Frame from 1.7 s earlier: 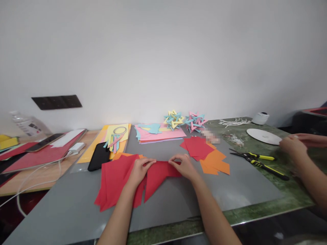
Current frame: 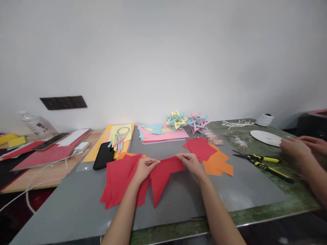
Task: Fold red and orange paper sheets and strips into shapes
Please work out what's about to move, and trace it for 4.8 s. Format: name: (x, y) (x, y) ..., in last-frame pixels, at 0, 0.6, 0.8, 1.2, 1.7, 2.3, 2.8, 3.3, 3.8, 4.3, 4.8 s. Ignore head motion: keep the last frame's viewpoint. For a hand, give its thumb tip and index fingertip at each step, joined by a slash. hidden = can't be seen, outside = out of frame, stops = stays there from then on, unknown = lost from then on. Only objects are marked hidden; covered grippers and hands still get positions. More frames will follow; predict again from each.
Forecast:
red paper sheet: (162, 174) (172, 154) (173, 162) (169, 168) (165, 164) (166, 164) (166, 164) (165, 165) stops
left hand: (159, 162)/(160, 163) (146, 152)/(148, 151) (165, 164)/(165, 154) (167, 169)/(169, 161) (176, 176)/(175, 163) (176, 176)/(175, 162) (173, 171)/(173, 161) stops
right hand: (178, 156)/(175, 157) (187, 152)/(185, 151) (182, 158)/(183, 157) (179, 171)/(178, 171) (177, 168)/(176, 169) (174, 155)/(173, 156) (174, 161)/(173, 162) (176, 166)/(174, 167) (178, 172)/(177, 174) (182, 180)/(179, 180) (186, 188)/(184, 189)

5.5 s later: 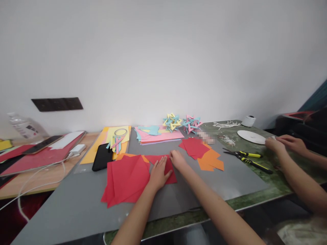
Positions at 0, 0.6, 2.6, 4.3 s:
red paper sheet: (163, 165) (163, 166) (165, 166) (157, 162)
left hand: (171, 172)/(168, 158) (171, 171)/(168, 159) (166, 163)/(169, 158) (167, 165)/(168, 156)
right hand: (172, 157)/(170, 157) (172, 156)/(170, 157) (177, 157)/(177, 157) unknown

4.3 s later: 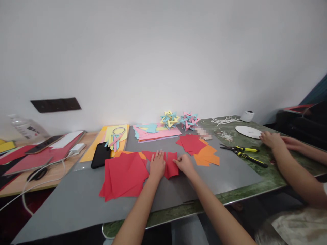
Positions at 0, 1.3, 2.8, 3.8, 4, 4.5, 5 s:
red paper sheet: (154, 159) (153, 158) (161, 172) (161, 172) (161, 172) (160, 176) (164, 182)
red paper strip: hidden (174, 166) (179, 164) (178, 164) (179, 164) (187, 175) (193, 187)
craft knife: hidden (63, 211) (132, 138) (136, 144) stops
left hand: (164, 161)/(165, 153) (164, 161)/(164, 153) (132, 144)/(130, 144) (139, 156)/(141, 154) (148, 182)/(153, 176) (163, 194)/(166, 183) (169, 214)/(166, 204)

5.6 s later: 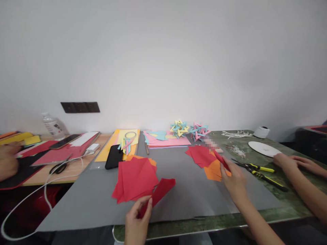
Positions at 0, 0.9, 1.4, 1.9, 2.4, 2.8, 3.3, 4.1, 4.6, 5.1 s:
red paper sheet: (158, 193) (131, 195) (138, 181) (163, 177) (167, 171) (165, 164) (166, 163) (164, 157) (174, 149) (164, 152)
red paper strip: (221, 160) (208, 158) stops
stack of red and orange paper squares: (136, 178) (136, 178) (136, 186) (164, 180) (170, 173) (168, 168) (169, 169) (171, 159) stops
left hand: (154, 204)/(152, 201) (112, 196)/(113, 194) (125, 185)/(128, 179) (153, 184)/(153, 178) (164, 169)/(165, 160) (163, 163)/(163, 155) (165, 163)/(162, 155) (159, 157)/(147, 149) (162, 154)/(150, 146) (158, 152)/(157, 150)
right hand: (221, 168)/(222, 160) (155, 195)/(148, 200) (157, 184)/(147, 183) (164, 177)/(161, 169) (164, 168)/(164, 160) (164, 159)/(166, 152) (169, 158)/(172, 152) (177, 151)/(177, 152) (187, 147)/(188, 147) (174, 152)/(174, 149)

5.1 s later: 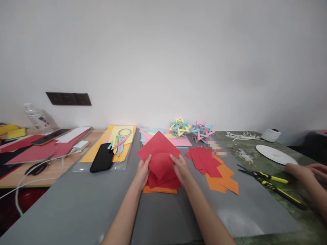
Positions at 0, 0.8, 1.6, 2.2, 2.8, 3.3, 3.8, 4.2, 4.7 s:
red paper sheet: (159, 154) (146, 162) (149, 162) (153, 169) (155, 173) (155, 176) (150, 174) (151, 177) (159, 164)
left hand: (151, 155)/(151, 152) (135, 154)/(149, 149) (148, 155)/(148, 151) (152, 156)/(152, 156) (155, 159)/(155, 162) (149, 154)/(151, 160) (143, 153)/(145, 157) (140, 151)/(142, 159) (156, 159)/(157, 159)
right hand: (170, 157)/(171, 152) (153, 178)/(145, 167) (157, 167)/(156, 164) (155, 176)/(152, 176) (157, 177)/(153, 175) (151, 185)/(155, 191) (149, 188)/(152, 189) (150, 189)/(151, 190) (157, 173)/(152, 176)

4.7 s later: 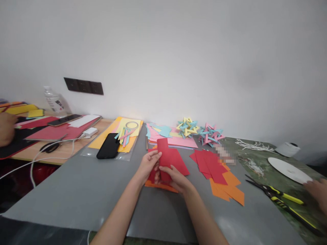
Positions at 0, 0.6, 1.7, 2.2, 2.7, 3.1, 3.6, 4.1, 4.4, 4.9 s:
red paper sheet: (164, 160) (172, 168) (171, 169) (171, 169) (171, 170) (171, 171) (170, 174) (172, 175) stops
left hand: (162, 154)/(163, 155) (169, 161)/(168, 157) (166, 157)/(165, 153) stops
right hand: (162, 168)/(157, 171) (177, 155)/(175, 153) (175, 156)/(175, 156) stops

